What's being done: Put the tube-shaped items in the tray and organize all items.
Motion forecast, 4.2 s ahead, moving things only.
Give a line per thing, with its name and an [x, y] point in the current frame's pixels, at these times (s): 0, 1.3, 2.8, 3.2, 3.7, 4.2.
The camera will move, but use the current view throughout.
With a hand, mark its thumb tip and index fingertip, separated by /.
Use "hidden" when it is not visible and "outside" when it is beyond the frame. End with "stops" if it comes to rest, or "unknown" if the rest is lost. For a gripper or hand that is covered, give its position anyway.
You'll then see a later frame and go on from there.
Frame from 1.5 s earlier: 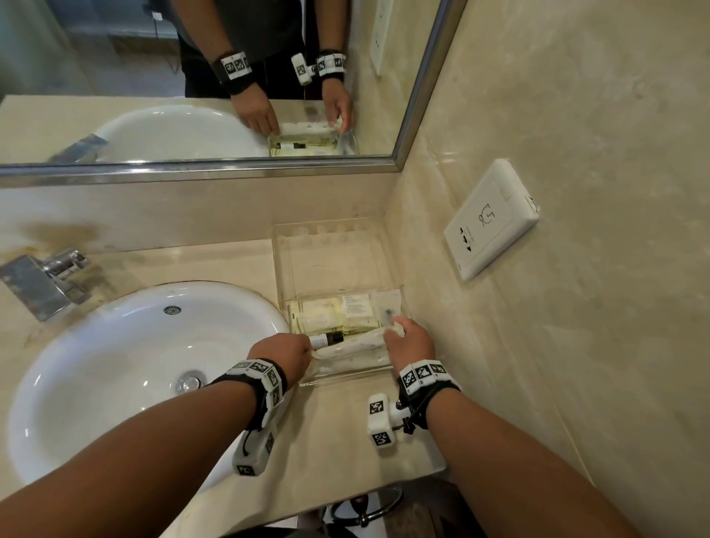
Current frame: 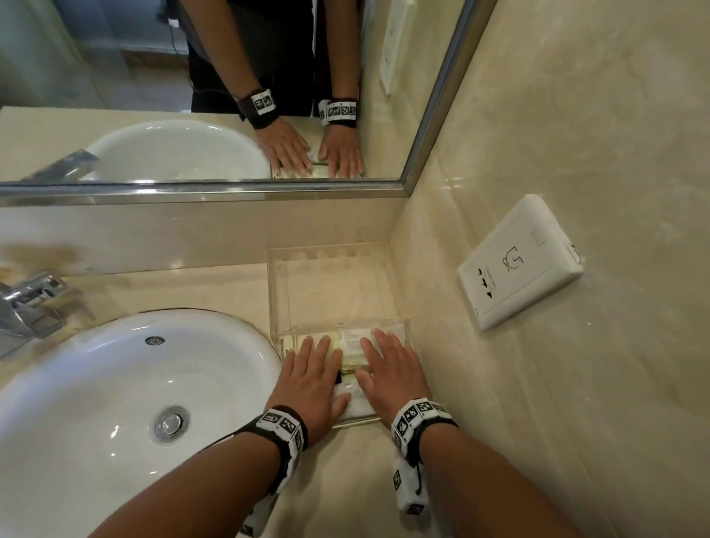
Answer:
long white wrapped packet: [348, 384] hidden [337, 397] stops
left hand: [348, 392]/[337, 347] [356, 388]/[350, 349] [305, 427]/[288, 360] [298, 439]/[287, 374] [293, 432]/[291, 374] [301, 424]/[284, 381]
right hand: [359, 369]/[366, 335] [356, 365]/[356, 337] [381, 388]/[377, 393] [382, 416]/[381, 442] [385, 418]/[376, 427] [381, 416]/[371, 428]

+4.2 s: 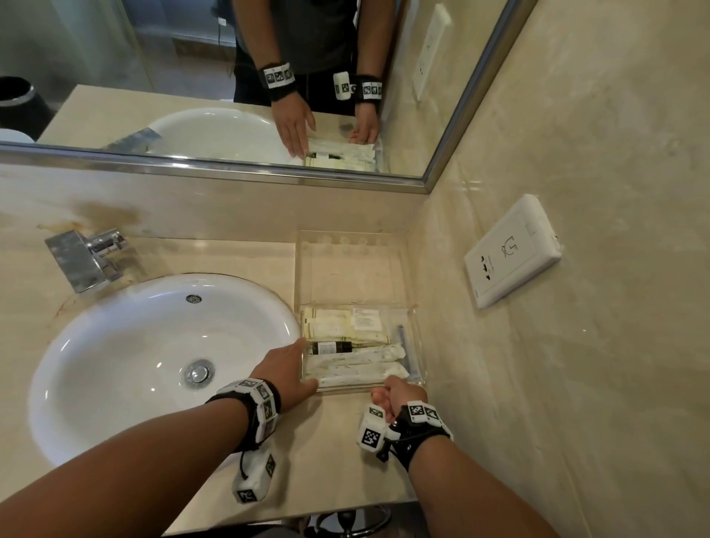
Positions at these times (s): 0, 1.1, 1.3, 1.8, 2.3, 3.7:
clear plastic toiletry tray: [359, 348] [358, 333] [360, 326] [367, 318] [358, 302] [356, 275]
left hand: [318, 379]/[306, 342] [315, 371]/[307, 322] [312, 360]/[308, 314] [319, 352]/[315, 305] [307, 335]/[301, 287] [301, 304]/[303, 282]
right hand: [387, 385]/[377, 394] [385, 370]/[377, 377] [386, 364]/[376, 371] [393, 358]/[384, 364] [380, 339]/[372, 347] [368, 315]/[364, 312]

